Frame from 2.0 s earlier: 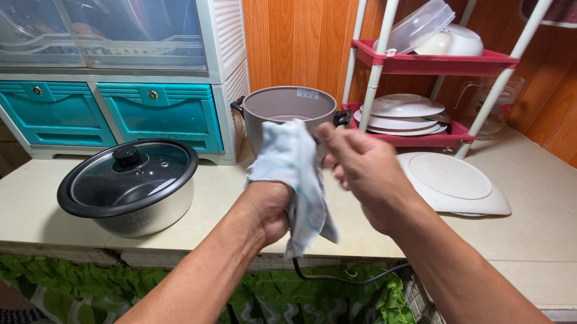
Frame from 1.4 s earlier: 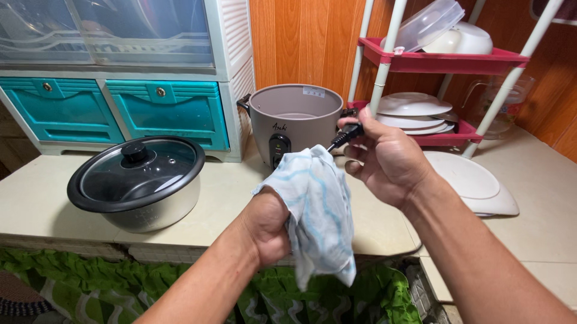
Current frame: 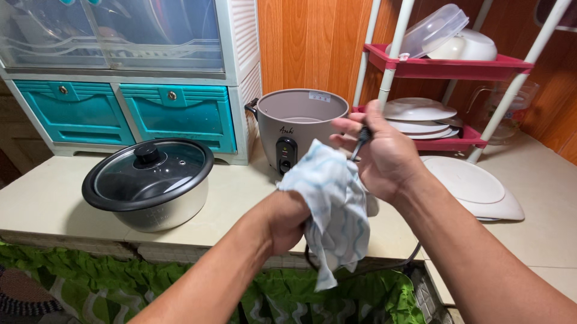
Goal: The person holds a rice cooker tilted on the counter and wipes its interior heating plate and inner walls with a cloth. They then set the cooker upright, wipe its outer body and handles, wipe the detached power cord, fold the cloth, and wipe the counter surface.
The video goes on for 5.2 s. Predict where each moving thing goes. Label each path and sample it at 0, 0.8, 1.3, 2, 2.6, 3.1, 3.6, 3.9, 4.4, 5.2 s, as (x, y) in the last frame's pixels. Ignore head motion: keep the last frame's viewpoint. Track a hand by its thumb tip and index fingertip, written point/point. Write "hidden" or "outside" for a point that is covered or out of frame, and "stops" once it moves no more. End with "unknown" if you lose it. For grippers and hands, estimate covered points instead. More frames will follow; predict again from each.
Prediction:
white cloth with blue stripes: (332, 205) (305, 217) (336, 198) (287, 208) (331, 186) (306, 197) (304, 187) (304, 178) (311, 176) (313, 178)
black power cord: (361, 144) (388, 184) (408, 249) (368, 178) (390, 195) (365, 141) (370, 115) (376, 114) (416, 198) (383, 141)
left hand: (346, 186)/(357, 183) (302, 174)/(318, 185) (337, 156)/(358, 162) (295, 167)/(304, 181) (347, 149)/(357, 159) (322, 167)/(330, 177) (308, 147)/(315, 157) (309, 139)/(319, 149) (325, 149)/(329, 156) (326, 154)/(329, 158)
right hand: (375, 109)/(352, 127) (422, 118)/(391, 132) (355, 118)/(331, 132) (420, 88)/(407, 102) (356, 153)/(363, 163) (402, 117)/(414, 127) (449, 119)/(429, 143) (417, 160)/(401, 191) (383, 129)/(370, 132) (369, 152)/(367, 119)

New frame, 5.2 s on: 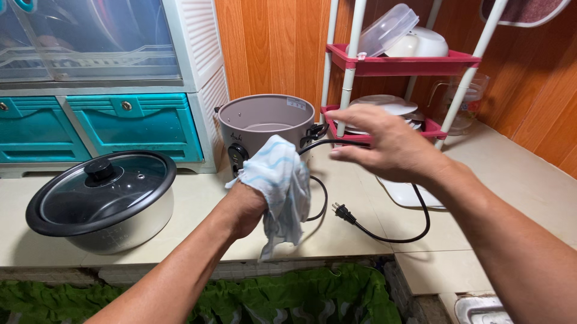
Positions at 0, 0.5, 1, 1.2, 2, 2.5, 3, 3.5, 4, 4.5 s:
white cloth with blue stripes: (279, 184) (281, 183) (322, 186) (306, 137) (306, 196) (339, 213) (320, 190) (341, 191) (328, 195) (359, 215)
black power cord: (347, 142) (345, 131) (430, 230) (389, 245) (380, 219) (495, 219) (385, 210) (441, 186) (372, 191) (376, 201)
left hand: (291, 159)/(295, 162) (283, 154)/(291, 162) (299, 138)/(307, 144) (296, 129)/(304, 130) (309, 175)/(302, 181) (342, 182)/(340, 190) (318, 163)/(322, 168) (331, 171)/(337, 175) (324, 172)/(327, 174) (355, 184)/(359, 192)
right hand: (335, 154)/(331, 120) (353, 136)/(343, 141) (341, 116)/(337, 118) (319, 165)/(325, 180) (406, 217)/(424, 226) (373, 229)/(392, 248) (412, 221)/(429, 230) (363, 193)/(377, 192) (382, 188)/(392, 190) (378, 202)/(389, 207)

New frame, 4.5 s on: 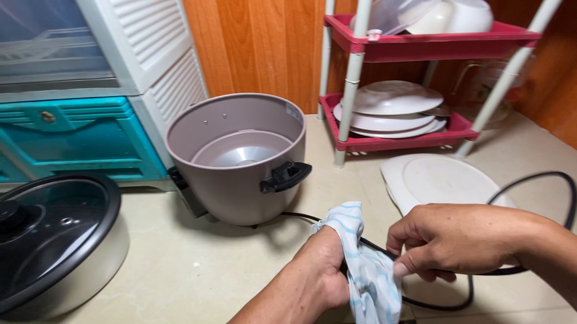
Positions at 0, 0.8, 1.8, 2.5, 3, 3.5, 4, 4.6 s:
white cloth with blue stripes: (362, 265) (299, 224) (298, 228) (349, 227) (359, 222) (350, 213) (356, 223) (385, 276)
black power cord: (388, 254) (363, 213) (365, 206) (365, 202) (436, 236) (440, 267) (481, 300) outside
left hand: (358, 219)/(363, 233) (287, 197)/(288, 199) (286, 204)/(295, 202) (343, 184)/(359, 196) (351, 183)/(369, 185) (332, 173)/(352, 174) (349, 194)/(357, 196) (367, 238)/(376, 235)
right hand: (393, 267)/(408, 273) (388, 218)/(394, 234) (389, 209)/(399, 220) (372, 211)/(384, 226) (370, 186)/(366, 187) (368, 221)/(379, 197) (378, 239)/(397, 253) (414, 301)/(442, 323)

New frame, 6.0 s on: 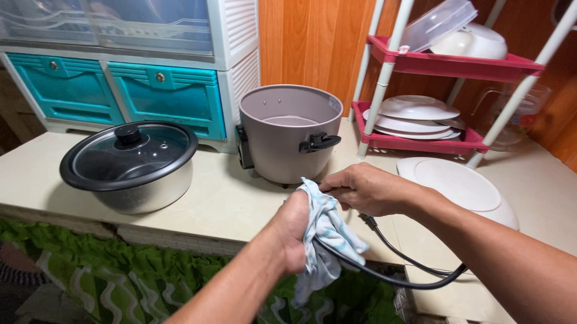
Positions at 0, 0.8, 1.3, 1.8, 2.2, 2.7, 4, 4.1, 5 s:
white cloth with blue stripes: (326, 236) (303, 260) (281, 242) (255, 248) (272, 244) (226, 249) (260, 248) (256, 248) (258, 235)
black power cord: (406, 284) (321, 195) (257, 271) (301, 186) (294, 193) (339, 202) (373, 219) (373, 219) (367, 217)
left hand: (318, 187)/(330, 203) (288, 221)/(309, 231) (282, 195)/(295, 209) (266, 202)/(270, 222) (280, 197)/(289, 217) (242, 208)/(247, 223) (265, 197)/(273, 219) (264, 194)/(273, 217) (245, 188)/(262, 194)
right hand: (331, 198)/(321, 194) (347, 176)/(347, 175) (293, 205)/(292, 200) (344, 183)/(346, 177) (303, 196)/(311, 193) (333, 186)/(329, 156) (320, 156)/(319, 154) (324, 156)/(321, 155) (334, 161)/(326, 154)

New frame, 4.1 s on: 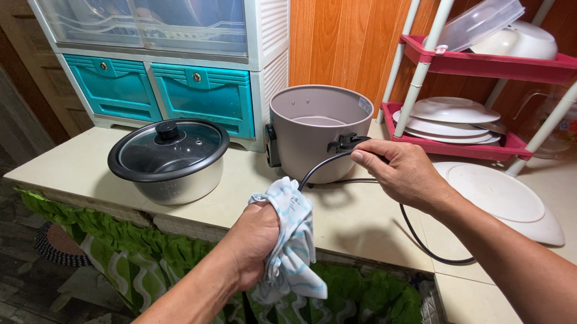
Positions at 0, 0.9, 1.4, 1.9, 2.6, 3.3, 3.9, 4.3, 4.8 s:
white cloth with blue stripes: (290, 241) (292, 229) (290, 211) (303, 190) (287, 191) (249, 181) (259, 163) (246, 146) (268, 153)
black power cord: (408, 221) (401, 218) (383, 225) (426, 194) (386, 231) (403, 210) (410, 216) (422, 207) (379, 173)
left hand: (299, 190)/(307, 213) (280, 184)/(297, 190) (256, 164)/(290, 164) (300, 170)/(306, 167) (255, 143)/(287, 149) (246, 156)/(258, 152) (254, 136)/(263, 135) (244, 119)/(250, 117) (270, 117)/(277, 129)
right hand: (357, 157)/(354, 155) (367, 161)/(359, 155) (332, 171)/(326, 168) (323, 185)/(332, 196) (362, 166)/(354, 172) (400, 173)/(411, 175) (408, 195)/(415, 187) (408, 166)/(409, 167) (400, 105)/(390, 110)

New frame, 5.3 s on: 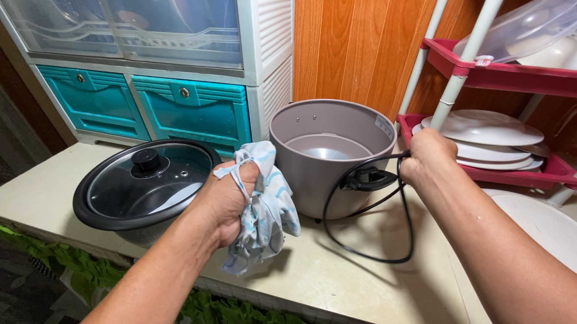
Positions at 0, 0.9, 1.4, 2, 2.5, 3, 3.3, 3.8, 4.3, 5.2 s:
white cloth with blue stripes: (263, 205) (233, 152) (239, 151) (254, 156) (310, 179) (444, 291) (459, 293) (490, 313) outside (360, 229)
mauve rice cooker body: (332, 157) (326, 158) (338, 162) (330, 161) (426, 202) outside outside outside outside outside
black power cord: (403, 202) (393, 233) (416, 194) (413, 201) (565, 299) outside outside outside outside hidden
left hand: (266, 159)/(275, 168) (250, 112)/(254, 121) (256, 118)/(263, 127) (280, 110)/(285, 127) (343, 131)/(348, 148) (493, 243)/(481, 270) (530, 260)/(514, 281) outside/(557, 300) (554, 273)/(549, 300) (352, 121)/(406, 193)
right hand: (421, 130)/(414, 136) (369, 148)/(369, 163) (386, 131)/(383, 138) (399, 116)/(388, 139) (532, 145)/(523, 181) outside outside outside outside outside

